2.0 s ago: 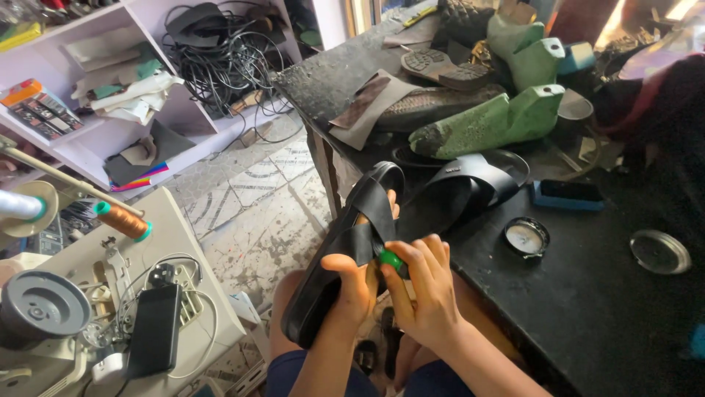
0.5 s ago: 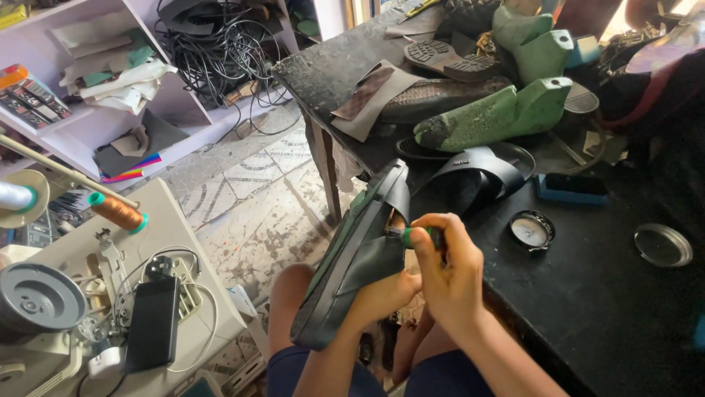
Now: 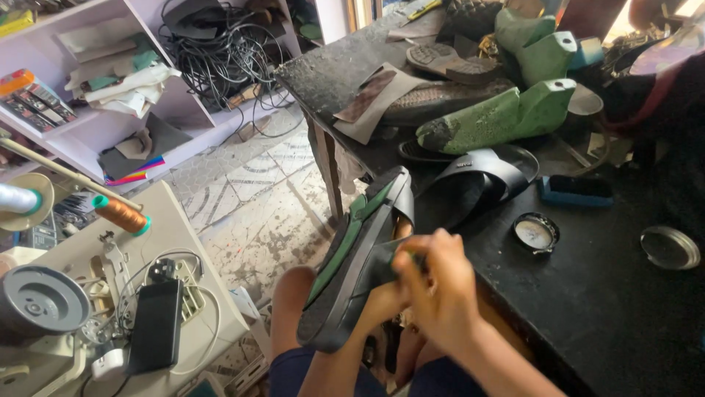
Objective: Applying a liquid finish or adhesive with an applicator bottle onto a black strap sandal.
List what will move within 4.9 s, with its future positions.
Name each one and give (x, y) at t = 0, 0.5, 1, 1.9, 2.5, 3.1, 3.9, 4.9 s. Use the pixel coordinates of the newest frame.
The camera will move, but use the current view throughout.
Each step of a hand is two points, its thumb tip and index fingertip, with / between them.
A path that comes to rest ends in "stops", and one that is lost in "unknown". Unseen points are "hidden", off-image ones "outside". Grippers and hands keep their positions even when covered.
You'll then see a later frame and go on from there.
black cross-strap sandal: (355, 259) (367, 241) (377, 240) (375, 243) (376, 249) (378, 238) (375, 248) (377, 249)
small green applicator brush: (410, 260) (401, 268) (400, 274) (422, 269) (447, 249) (436, 250) (425, 258) (417, 253)
left hand: (436, 270)/(422, 274) (393, 312)/(382, 294) (449, 278)/(425, 234) (442, 289)/(432, 289) (444, 298)/(440, 293) (377, 269)/(425, 247) (353, 257)/(419, 213) (350, 264)/(427, 242)
right hand: (393, 266)/(397, 256) (394, 255)/(400, 249) (402, 258)/(408, 251) (433, 266)/(439, 252) (433, 268)/(442, 258) (428, 264)/(439, 248) (416, 267)/(431, 242) (416, 263)/(426, 247)

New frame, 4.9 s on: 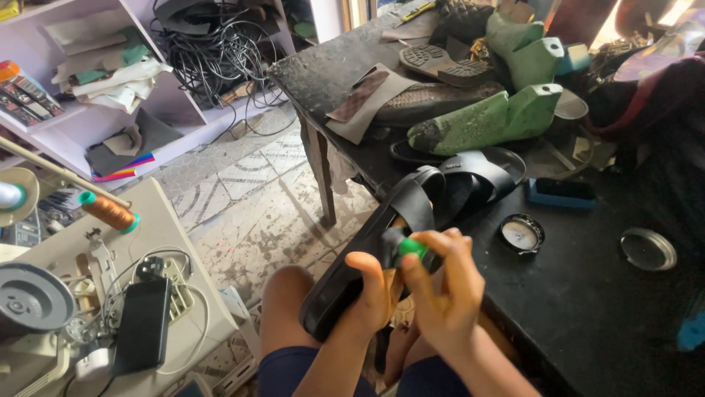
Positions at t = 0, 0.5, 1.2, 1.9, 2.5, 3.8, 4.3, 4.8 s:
black cross-strap sandal: (372, 247) (363, 247) (362, 248) (362, 269) (365, 259) (377, 236) (369, 238) (362, 231)
small green applicator brush: (412, 249) (442, 247) (383, 284) (410, 248) (481, 184) (542, 195) (538, 198) (532, 195)
left hand: (346, 261)/(421, 241) (399, 276)/(409, 279) (411, 289)/(415, 269) (420, 271)/(421, 235) (424, 292)/(418, 290) (321, 219)/(365, 205) (325, 218)/(356, 195) (313, 205)/(349, 174)
right hand: (412, 258)/(421, 243) (447, 251)/(444, 243) (390, 272)/(398, 262) (400, 247)/(411, 232) (480, 189)/(490, 183) (539, 203)/(548, 190) (539, 199)/(544, 191) (527, 202)/(543, 185)

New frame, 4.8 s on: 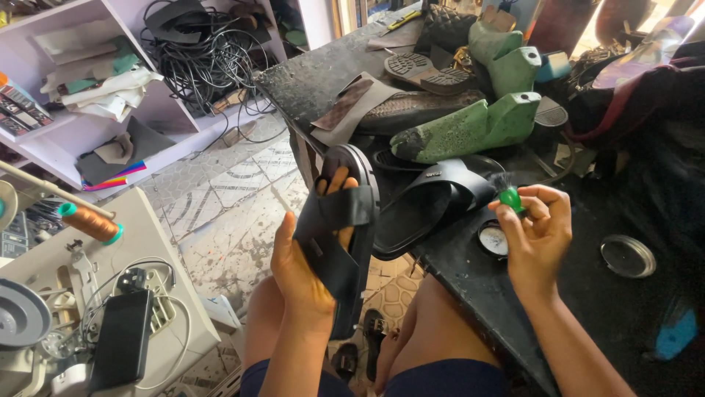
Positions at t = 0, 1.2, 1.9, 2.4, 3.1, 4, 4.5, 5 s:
black cross-strap sandal: (340, 236) (353, 227) (348, 224) (339, 228) (349, 229) (341, 232) (346, 235) (367, 242)
small green applicator brush: (510, 198) (390, 213) (390, 215) (384, 237) (393, 221) (507, 205) (498, 204) (434, 205)
left hand: (290, 211)/(328, 180) (311, 206)/(338, 190) (306, 208)/(333, 191) (299, 209)/(328, 190) (306, 212)/(334, 191) (279, 214)/(324, 189) (286, 213)/(332, 190) (316, 208)/(362, 195)
right hand: (505, 205)/(521, 189) (388, 233)/(390, 215) (389, 225)/(394, 210) (384, 240)/(386, 227) (388, 221)/(396, 218) (503, 207)/(513, 197) (488, 207)/(504, 197) (431, 220)/(432, 192)

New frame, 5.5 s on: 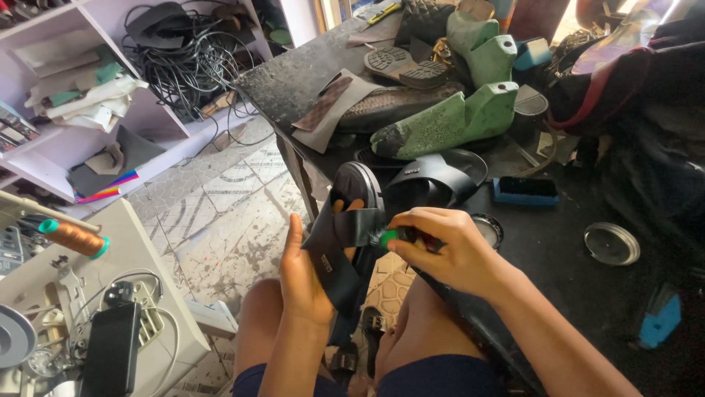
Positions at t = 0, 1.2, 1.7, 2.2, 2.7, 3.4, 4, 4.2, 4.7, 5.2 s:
black cross-strap sandal: (345, 248) (352, 246) (346, 242) (349, 246) (349, 248) (337, 241) (341, 248) (330, 245) (331, 250) (324, 262)
small green applicator brush: (390, 237) (410, 178) (391, 217) (395, 208) (410, 182) (390, 221) (395, 188) (388, 217) (395, 186) (410, 192)
left hand: (292, 216)/(340, 201) (297, 217)/(344, 204) (295, 219)/(344, 203) (295, 222)/(349, 211) (290, 222)/(343, 213) (278, 231)/(342, 213) (276, 242)/(340, 221) (277, 243)/(335, 222) (335, 270)/(344, 246) (394, 300)/(359, 235)
right hand: (395, 240)/(392, 218) (400, 188)/(411, 178) (388, 213)/(397, 199) (398, 200)/(404, 191) (410, 189)/(413, 182) (395, 210)/(398, 202) (400, 187)/(402, 185) (392, 210)/(395, 204) (401, 184)/(405, 180) (413, 182)/(409, 187)

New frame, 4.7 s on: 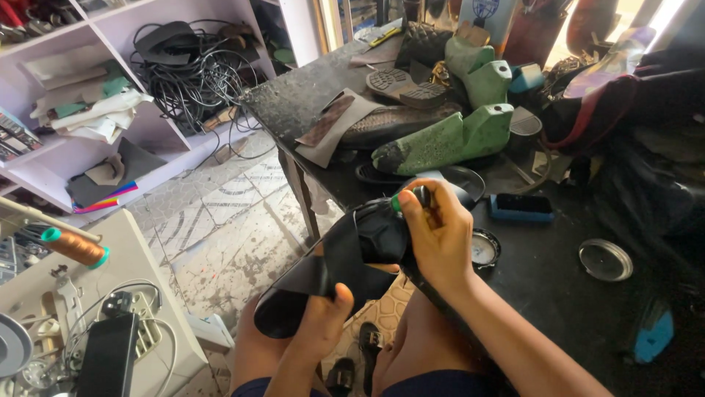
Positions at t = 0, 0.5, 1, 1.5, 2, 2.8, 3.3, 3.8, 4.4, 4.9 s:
black cross-strap sandal: (334, 265) (328, 276) (320, 295) (322, 293) (319, 298) (325, 293) (324, 295) (324, 296) (332, 298) (327, 300)
small green applicator brush: (400, 203) (414, 209) (410, 206) (411, 210) (403, 226) (403, 217) (353, 277) (362, 271) (393, 233) (386, 251)
left hand: (338, 285)/(346, 261) (398, 315)/(363, 250) (406, 319)/(388, 266) (409, 316)/(393, 278) (411, 323)/(396, 276) (392, 309)/(389, 277) (393, 308)/(395, 294) (392, 311)/(394, 301) (398, 309)/(403, 288) (400, 318)/(395, 288)
right hand: (405, 201)/(409, 198) (417, 199)/(412, 204) (416, 200)/(420, 199) (407, 219)/(412, 210) (406, 224)/(409, 218) (397, 223)/(402, 218) (364, 267)/(370, 257) (372, 262)/(375, 248) (393, 234)/(400, 227) (397, 237)/(405, 234)

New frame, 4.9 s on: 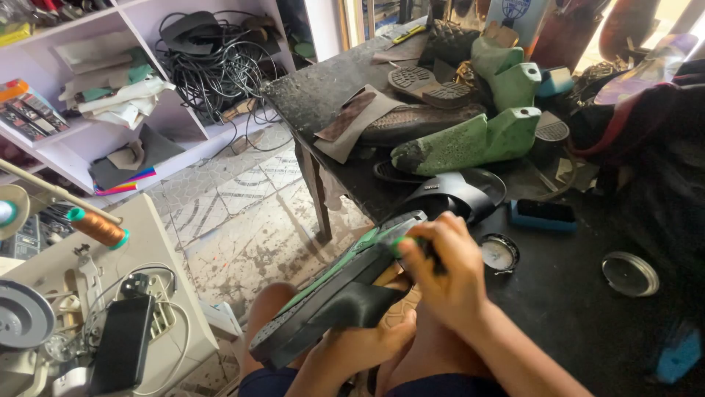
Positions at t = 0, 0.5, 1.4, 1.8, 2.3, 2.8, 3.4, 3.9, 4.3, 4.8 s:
black cross-strap sandal: (338, 291) (332, 290) (341, 269) (349, 256) (358, 243) (331, 246) (347, 253) (337, 252) (343, 246) (333, 248)
small green applicator brush: (401, 245) (434, 211) (439, 215) (448, 207) (426, 220) (395, 228) (409, 222) (378, 262) (386, 241) (370, 276)
left hand: (411, 312)/(408, 282) (404, 325)/(401, 305) (404, 313)/(401, 291) (355, 291)/(356, 237) (328, 272)/(352, 215) (276, 244)/(327, 201) (290, 239)/(344, 215) (275, 234)/(325, 208) (279, 231)/(324, 208) (270, 230)/(320, 206)
right hand: (413, 231)/(421, 228) (437, 206)/(437, 206) (451, 208)/(448, 206) (455, 200)/(454, 193) (435, 215)/(431, 212) (399, 228)/(401, 223) (406, 221)/(409, 211) (370, 269)/(376, 255) (378, 250)/(384, 242) (371, 271)/(373, 257)

